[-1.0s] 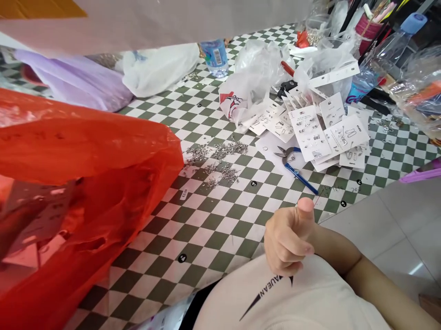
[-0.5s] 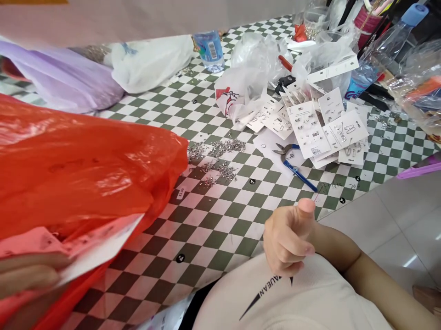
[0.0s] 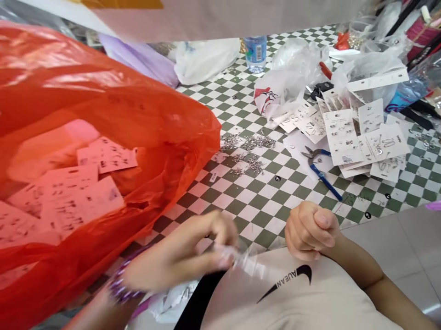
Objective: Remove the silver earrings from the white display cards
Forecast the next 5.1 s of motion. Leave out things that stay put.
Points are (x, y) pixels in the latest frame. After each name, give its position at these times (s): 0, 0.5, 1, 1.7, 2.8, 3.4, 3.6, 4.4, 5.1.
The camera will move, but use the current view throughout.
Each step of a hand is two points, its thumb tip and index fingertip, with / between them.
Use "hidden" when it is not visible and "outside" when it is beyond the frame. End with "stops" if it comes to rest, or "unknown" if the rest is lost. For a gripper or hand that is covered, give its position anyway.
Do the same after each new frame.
white earring display card: hidden (229, 153) (227, 191) (254, 169) (175, 148) (176, 147) (174, 146) (198, 151) (213, 159)
right hand: (316, 220)/(332, 242) (298, 182)/(300, 216) (254, 186)/(276, 196) (242, 215)/(259, 227) (233, 172)/(241, 173) (229, 166)/(233, 169) (231, 167)/(232, 169) (217, 174)/(219, 180) (202, 169)/(217, 171)

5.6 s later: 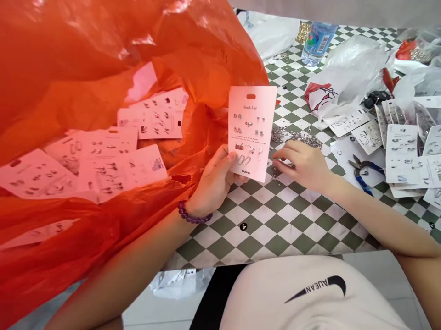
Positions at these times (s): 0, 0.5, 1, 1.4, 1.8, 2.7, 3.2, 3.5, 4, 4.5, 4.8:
white earring display card: (250, 132) (259, 150) (245, 150) (252, 162) (255, 161) (245, 163) (237, 169) (244, 175) (246, 176) (252, 172) (255, 169)
left hand: (236, 150)/(237, 156) (241, 156)/(249, 158) (245, 162)/(249, 166) (247, 175)/(249, 174) (248, 181)/(254, 173) (244, 177)/(249, 173) (246, 183)/(245, 181) (247, 184)/(245, 186) (250, 182)/(248, 184) (258, 183)/(251, 180) (256, 182)/(253, 179)
right hand: (277, 157)/(274, 159) (270, 162)/(270, 164) (256, 167)/(256, 172) (253, 176)/(252, 177) (255, 175)/(254, 179) (256, 174)/(254, 177) (253, 180)/(249, 182) (255, 184)/(250, 185) (256, 180)/(252, 183) (256, 178)/(251, 182) (257, 179)/(252, 179)

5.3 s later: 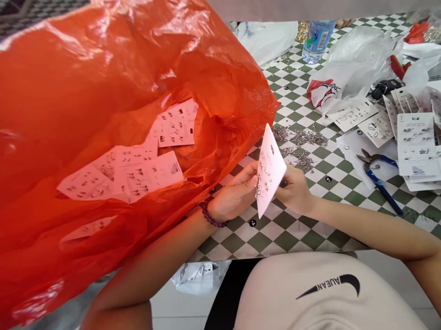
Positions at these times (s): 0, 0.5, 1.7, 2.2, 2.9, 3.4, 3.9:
white earring display card: (269, 171) (269, 174) (230, 156) (236, 159) (251, 174) (254, 177) (258, 179)
left hand: (266, 185)/(267, 172) (264, 184)/(268, 173) (242, 162)/(246, 168) (246, 166)/(249, 170) (253, 178)/(258, 185) (261, 184)/(259, 188) (259, 185)/(262, 191)
right hand: (265, 178)/(266, 184) (262, 181)/(265, 188) (279, 143)/(276, 146) (275, 141)/(274, 145) (274, 182)/(269, 187) (275, 187)/(272, 190) (269, 190)/(266, 193)

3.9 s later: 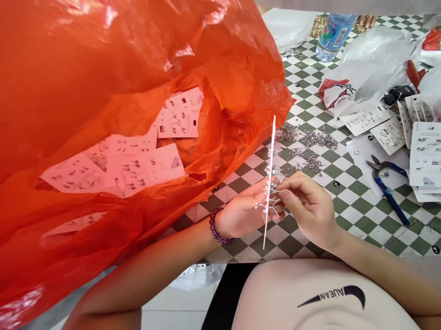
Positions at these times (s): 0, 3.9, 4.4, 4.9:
white earring display card: (269, 182) hidden (281, 190) (283, 191)
right hand: (281, 194)/(277, 197) (283, 200)/(282, 209) (283, 197)/(283, 201) (285, 194)/(281, 201)

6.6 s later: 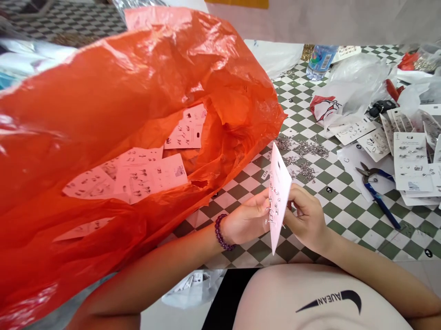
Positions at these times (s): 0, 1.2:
white earring display card: (278, 196) (315, 211)
left hand: (274, 206)/(273, 205) (292, 216)/(294, 217)
right hand: (277, 203)/(274, 208) (300, 159)/(298, 162)

